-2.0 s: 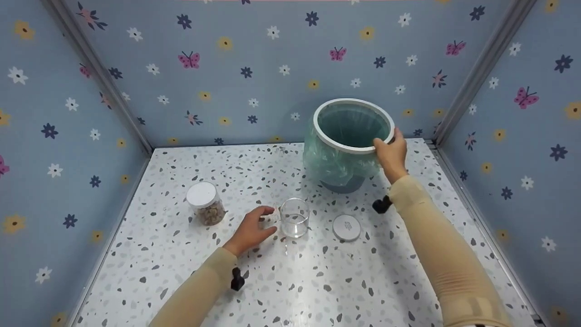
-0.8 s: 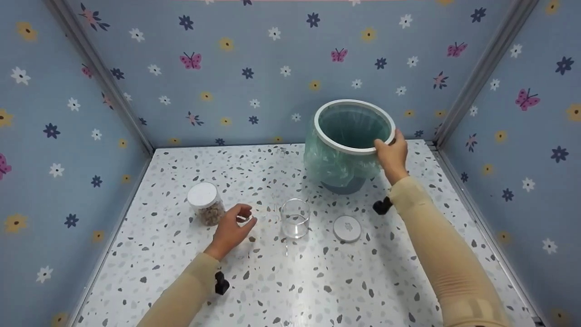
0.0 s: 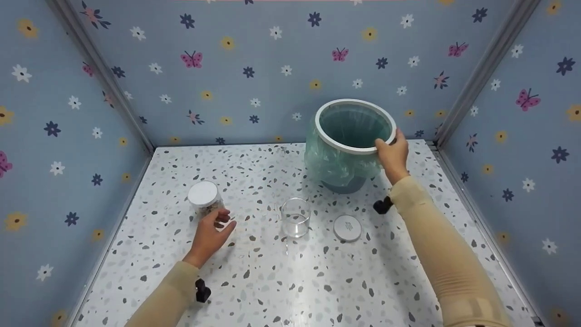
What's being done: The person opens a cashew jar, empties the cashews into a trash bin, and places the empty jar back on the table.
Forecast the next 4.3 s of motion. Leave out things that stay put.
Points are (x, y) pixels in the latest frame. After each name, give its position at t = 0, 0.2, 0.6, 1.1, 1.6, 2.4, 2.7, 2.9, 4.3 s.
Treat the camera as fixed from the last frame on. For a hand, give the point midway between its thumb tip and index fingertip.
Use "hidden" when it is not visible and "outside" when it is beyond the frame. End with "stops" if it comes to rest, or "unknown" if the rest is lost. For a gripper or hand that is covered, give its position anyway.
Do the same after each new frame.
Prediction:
left hand: (227, 213) (224, 214) (217, 217) (209, 220) (202, 220) (194, 214) (193, 213) (193, 212) (198, 200)

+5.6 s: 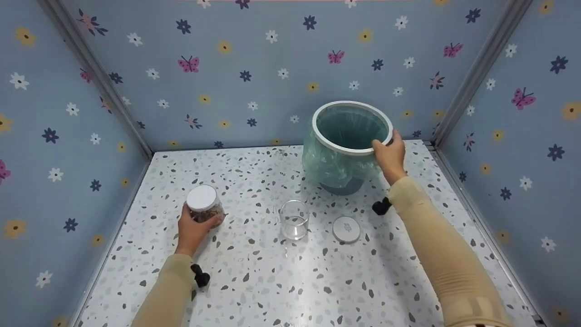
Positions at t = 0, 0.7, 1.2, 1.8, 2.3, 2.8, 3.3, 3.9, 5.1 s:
clear plastic cashew jar: (207, 213) (213, 212) (223, 208) (229, 202) (233, 198) (233, 197) (237, 197) (242, 196) (253, 196)
white screw-on jar lid: (202, 197) (207, 196) (218, 191) (226, 186) (230, 181) (232, 180) (235, 180) (240, 180) (253, 179)
left hand: (200, 202) (207, 201) (216, 197) (224, 192) (228, 188) (230, 187) (233, 188) (238, 187) (248, 187)
right hand: (381, 132) (381, 131) (381, 128) (385, 130) (385, 133) (382, 135) (377, 141) (371, 147) (359, 152)

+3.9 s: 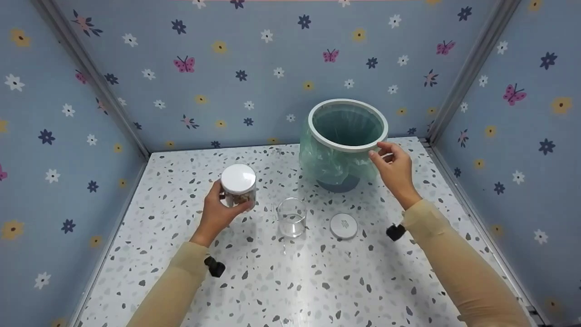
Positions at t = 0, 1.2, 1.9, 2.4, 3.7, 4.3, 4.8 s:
clear plastic cashew jar: (240, 194) (250, 194) (258, 193) (264, 194) (279, 196) (288, 196) (292, 199)
white screw-on jar lid: (238, 178) (250, 177) (262, 176) (272, 178) (290, 182) (301, 184) (308, 188)
left hand: (235, 185) (246, 186) (254, 186) (262, 187) (277, 191) (287, 192) (291, 194)
right hand: (367, 144) (354, 148) (343, 149) (336, 152) (318, 170) (311, 175) (306, 180)

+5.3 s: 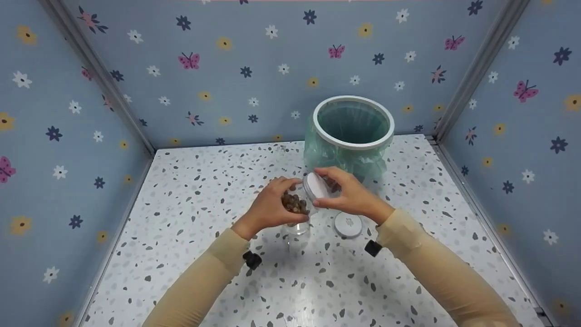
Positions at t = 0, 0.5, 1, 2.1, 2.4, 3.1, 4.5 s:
left hand: (299, 195) (302, 198) (307, 200) (312, 201) (312, 201) (312, 204) (304, 202)

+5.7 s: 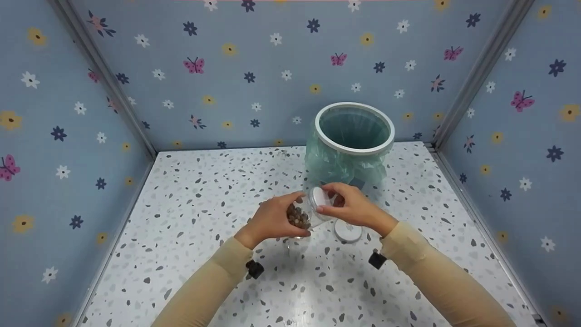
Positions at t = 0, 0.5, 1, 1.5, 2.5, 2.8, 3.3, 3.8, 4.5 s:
right hand: (313, 196) (313, 201) (312, 208) (311, 200) (313, 206) (313, 209) (311, 204) (312, 200) (313, 209)

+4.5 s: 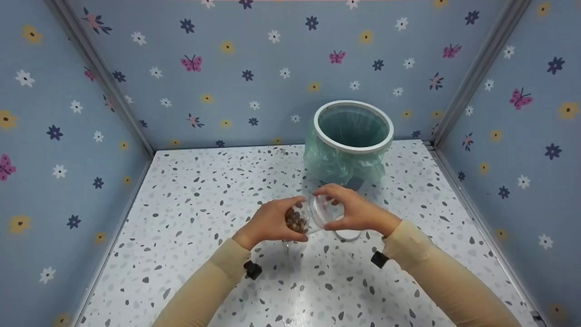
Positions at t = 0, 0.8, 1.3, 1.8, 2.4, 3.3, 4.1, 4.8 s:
white screw-on jar lid: (322, 210) (320, 208) (320, 207) (321, 208) (322, 210) (330, 205) (338, 205) (345, 209)
right hand: (312, 208) (308, 204) (309, 197) (310, 202) (310, 207) (317, 201) (324, 202) (331, 205)

